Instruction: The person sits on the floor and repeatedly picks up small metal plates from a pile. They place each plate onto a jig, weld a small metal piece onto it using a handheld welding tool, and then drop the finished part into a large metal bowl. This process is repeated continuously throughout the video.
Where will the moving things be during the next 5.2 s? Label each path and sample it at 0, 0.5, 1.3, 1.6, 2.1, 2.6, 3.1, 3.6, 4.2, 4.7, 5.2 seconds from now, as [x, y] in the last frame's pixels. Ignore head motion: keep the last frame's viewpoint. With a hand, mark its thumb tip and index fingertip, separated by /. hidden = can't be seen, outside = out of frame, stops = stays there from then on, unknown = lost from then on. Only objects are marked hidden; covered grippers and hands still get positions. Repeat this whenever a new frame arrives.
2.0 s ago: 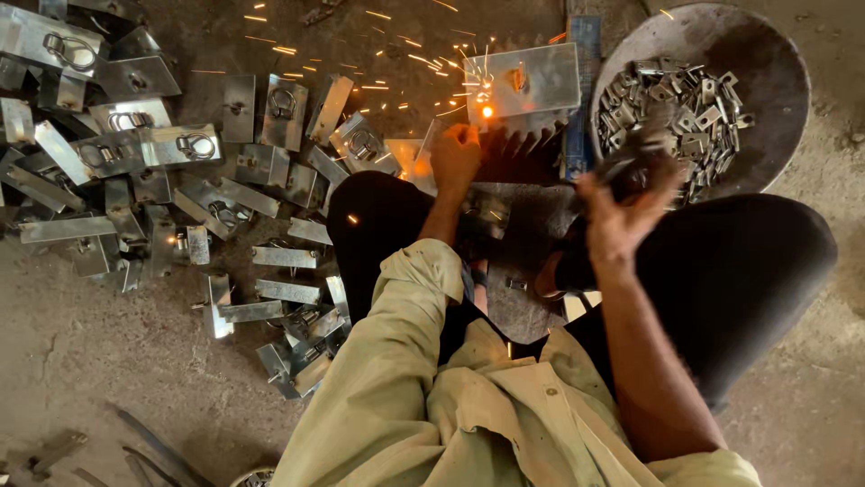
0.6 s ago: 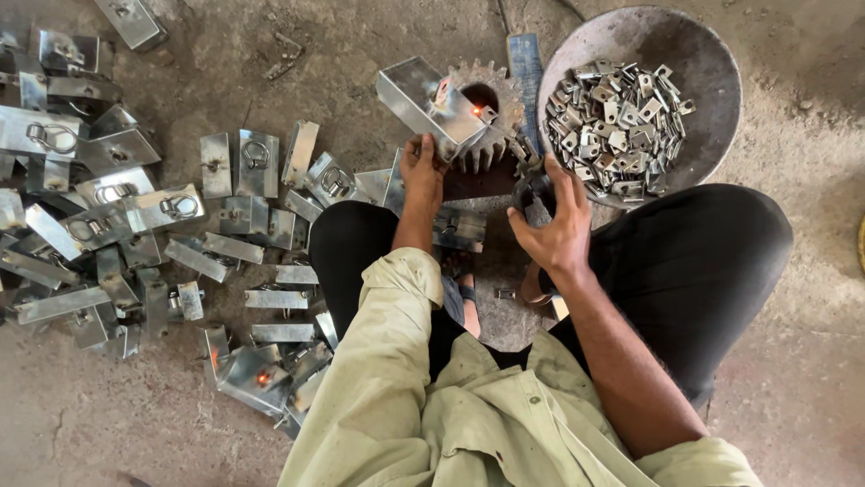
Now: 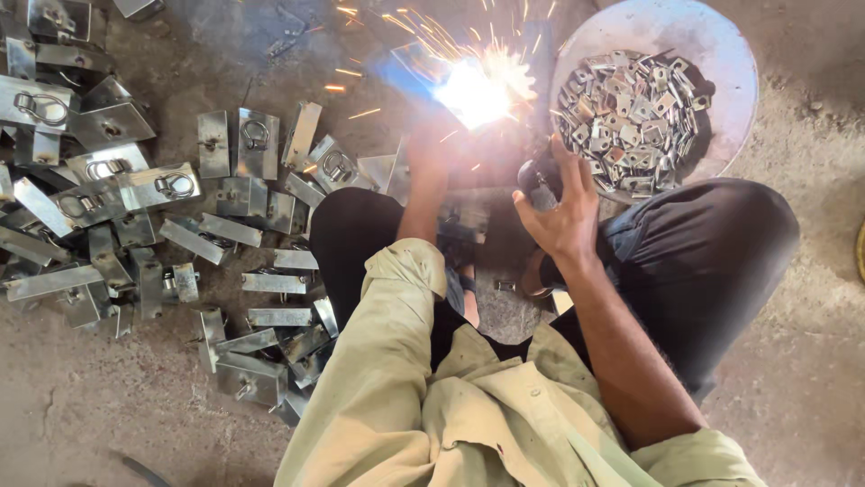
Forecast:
black welding electrode holder: [538, 168] [539, 167] [663, 140] [739, 150] [757, 138] [700, 145] [569, 168] [519, 171] [516, 177] stops
shiny metal lock box: [435, 81] [442, 80] [452, 89] [484, 81] stops
small metal tab with hole: hidden hidden hidden hidden hidden [463, 160] [438, 124] [441, 122] [445, 124] [445, 124] hidden
left hand: [440, 121]/[438, 121] [442, 122]/[441, 118] [462, 115]/[471, 116] [536, 119]/[535, 134] [598, 134]/[599, 116] [477, 161]/[471, 156] [441, 133]/[429, 107] [438, 130]/[441, 134] [440, 128]/[440, 138] [441, 130]/[440, 139] [444, 143]/[435, 138]
right hand: [522, 195]/[556, 138] [523, 192]/[558, 136] [621, 154]/[699, 125] [698, 157]/[785, 138] [710, 147]/[788, 135] [654, 160]/[732, 135] [532, 189]/[591, 154] [494, 198]/[538, 157] [490, 205]/[532, 158] [490, 205]/[531, 160] [488, 201]/[524, 154]

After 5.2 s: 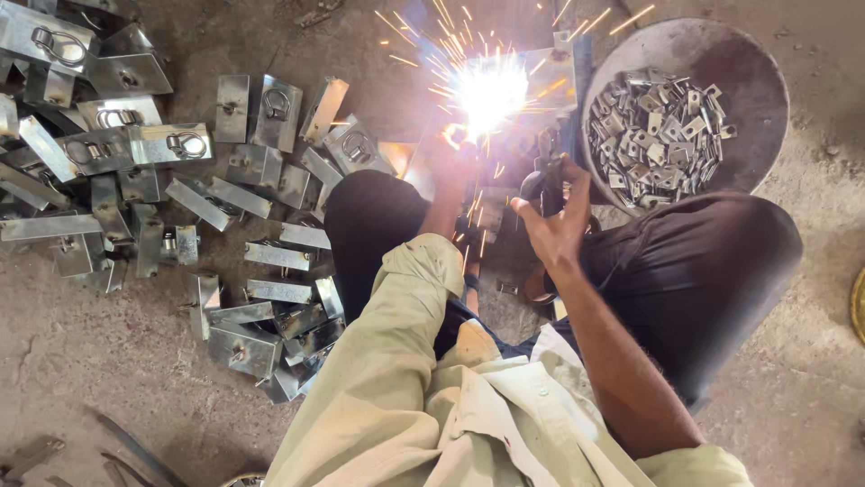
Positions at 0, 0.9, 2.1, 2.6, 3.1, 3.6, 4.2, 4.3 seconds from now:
black welding electrode holder: [545, 179] [545, 180] [634, 162] [635, 161] [575, 163] stops
shiny metal lock box: [527, 81] [527, 81] [508, 114] [495, 72] [479, 79] stops
small metal tab with hole: hidden hidden [529, 168] [512, 121] [492, 63] hidden hidden hidden
left hand: [471, 139]/[462, 133] [470, 136]/[465, 137] [448, 129]/[457, 138] [474, 102]/[471, 89] [470, 115]/[465, 105] [475, 116]/[473, 111] [470, 121]/[475, 118] [470, 121]/[476, 117]
right hand: [516, 201]/[559, 159] [515, 204]/[557, 160] [602, 173]/[663, 154] [598, 170]/[659, 152] [552, 192]/[603, 138] stops

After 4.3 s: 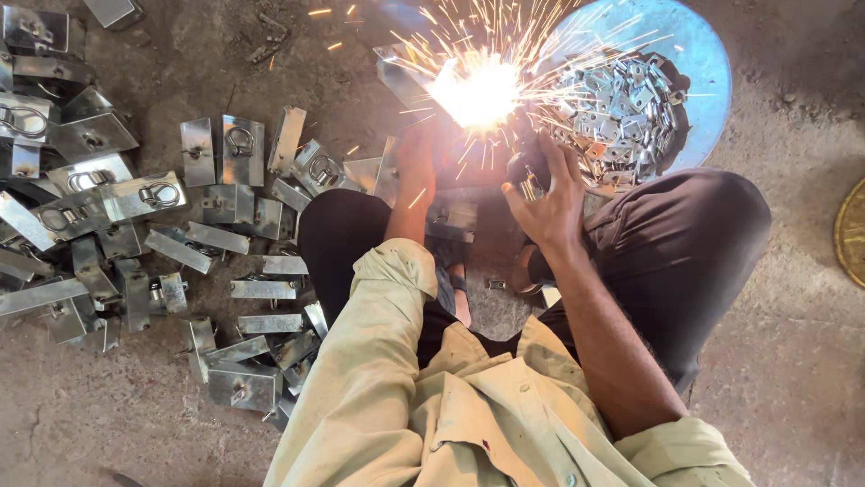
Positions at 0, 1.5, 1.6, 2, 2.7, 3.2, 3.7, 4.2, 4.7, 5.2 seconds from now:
black welding electrode holder: [528, 162] [572, 165] [570, 164] [567, 174] [546, 169] [568, 161] [627, 144] [695, 141] [703, 132] [683, 135]
shiny metal lock box: [319, 168] [319, 168] [319, 168] [319, 168] [319, 168] [289, 127] [474, 81] [470, 75] stops
right hand: [509, 185]/[543, 131] [538, 175]/[593, 132] [537, 181]/[590, 136] [529, 186]/[567, 138] [520, 191]/[554, 145] [539, 178]/[585, 135] [592, 167]/[656, 121] [664, 144]/[730, 124] [667, 143]/[726, 117] [652, 148]/[713, 119]

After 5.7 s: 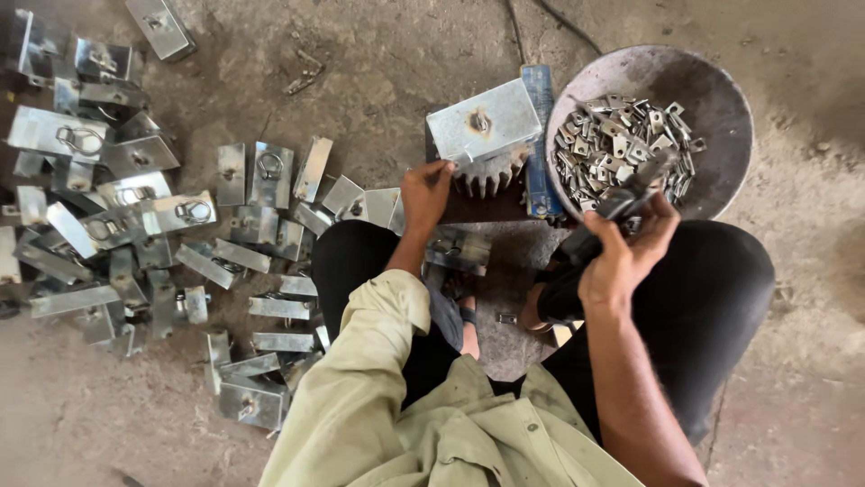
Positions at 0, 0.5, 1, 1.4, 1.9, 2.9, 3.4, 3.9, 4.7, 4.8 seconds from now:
black welding electrode holder: [627, 198] [518, 210] [514, 215] [513, 212] [516, 211] [514, 208] [526, 200] [563, 196] [570, 197] [551, 198]
shiny metal lock box: [482, 123] [482, 123] [482, 123] [482, 123] [482, 123] [482, 123] [482, 123] [484, 127] [458, 113] [446, 119]
small metal tab with hole: [447, 166] [454, 167] [453, 165] [456, 167] [456, 168] hidden hidden [458, 172] [476, 106] [460, 106]
left hand: [452, 163]/[448, 160] [456, 177]/[460, 184] [451, 174]/[455, 181] [452, 173]/[456, 184] [454, 178]/[459, 187] [457, 179]/[461, 185] [456, 176]/[459, 183] [427, 121]/[404, 108] [442, 147]/[441, 136] [433, 149]/[429, 139]
right hand: [593, 217]/[648, 192] [493, 230]/[537, 195] [489, 235]/[531, 193] [489, 231]/[530, 189] [492, 229]/[530, 190] [490, 229]/[519, 186] [499, 218]/[543, 177] [533, 214]/[583, 178] [541, 212]/[590, 181] [527, 216]/[576, 175]

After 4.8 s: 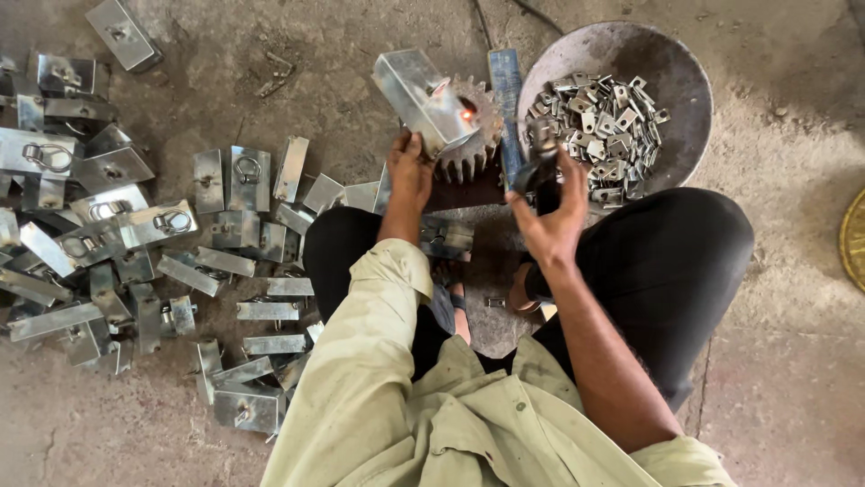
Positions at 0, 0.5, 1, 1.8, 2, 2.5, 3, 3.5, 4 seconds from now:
black welding electrode holder: [538, 169] [508, 179] [509, 183] [512, 182] [513, 177] [594, 150] [699, 146] [698, 136] [694, 142]
shiny metal lock box: [426, 101] [420, 108] [417, 103] [419, 104] [424, 103] [429, 105] [479, 103] [482, 111] [482, 111]
small metal tab with hole: [439, 87] [437, 93] hidden hidden hidden hidden [518, 58] [517, 66] [517, 66]
left hand: [415, 134]/[411, 125] [414, 137]/[410, 129] [418, 140]/[414, 133] [417, 140]/[415, 139] [419, 136]/[414, 138] [429, 122]/[432, 124] [515, 135]/[515, 155] [577, 166]/[577, 154] [578, 165]/[575, 162]
right hand: [516, 190]/[561, 143] [493, 205]/[521, 160] [492, 204]/[508, 163] [492, 199]/[522, 157] [493, 198]/[524, 158] [561, 169]/[624, 141] [674, 152]/[741, 138] [678, 144]/[741, 126] [669, 151]/[733, 129]

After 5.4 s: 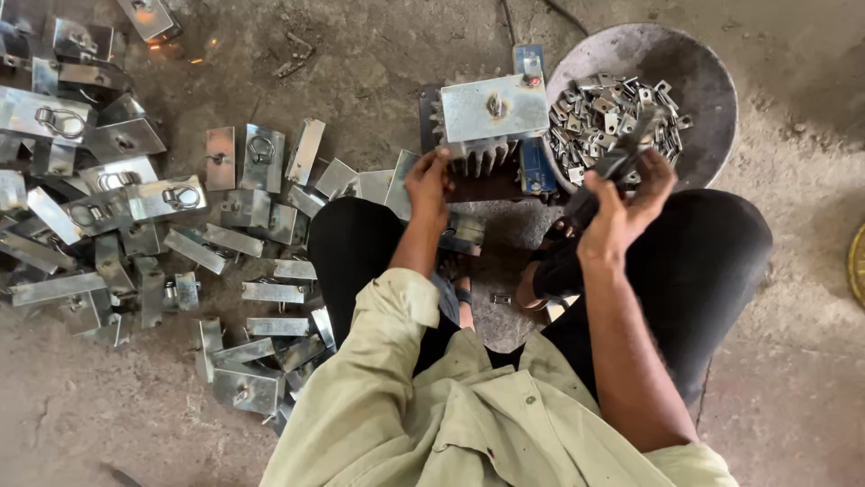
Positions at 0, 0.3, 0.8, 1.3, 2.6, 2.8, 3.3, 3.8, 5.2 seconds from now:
black welding electrode holder: [615, 165] [552, 188] [513, 198] [512, 197] [508, 199] [509, 199] [513, 195] [511, 192] [583, 168]
shiny metal lock box: [495, 108] [495, 108] [495, 108] [495, 108] [495, 108] [495, 108] [495, 108] [495, 108] [455, 97]
small metal tab with hole: [531, 65] [531, 65] [531, 65] [531, 65] [531, 65] [531, 65] [531, 65] [531, 65] [408, 48]
small metal tab with hole: [443, 153] [442, 150] [453, 153] [457, 151] hidden hidden hidden hidden [465, 66]
left hand: [447, 154]/[447, 153] [449, 152]/[450, 162] [448, 157]/[453, 168] [454, 161]/[457, 169] [457, 162]/[456, 165] [457, 163]/[455, 165] [453, 162]/[452, 163] [455, 162]/[451, 163] [436, 130]/[439, 121]
right hand: [593, 179]/[649, 154] [531, 201]/[581, 167] [488, 218]/[532, 182] [487, 216]/[530, 178] [485, 213]/[518, 175] [487, 213]/[520, 174] [489, 214]/[522, 173] [490, 207]/[518, 170] [558, 181]/[615, 155]

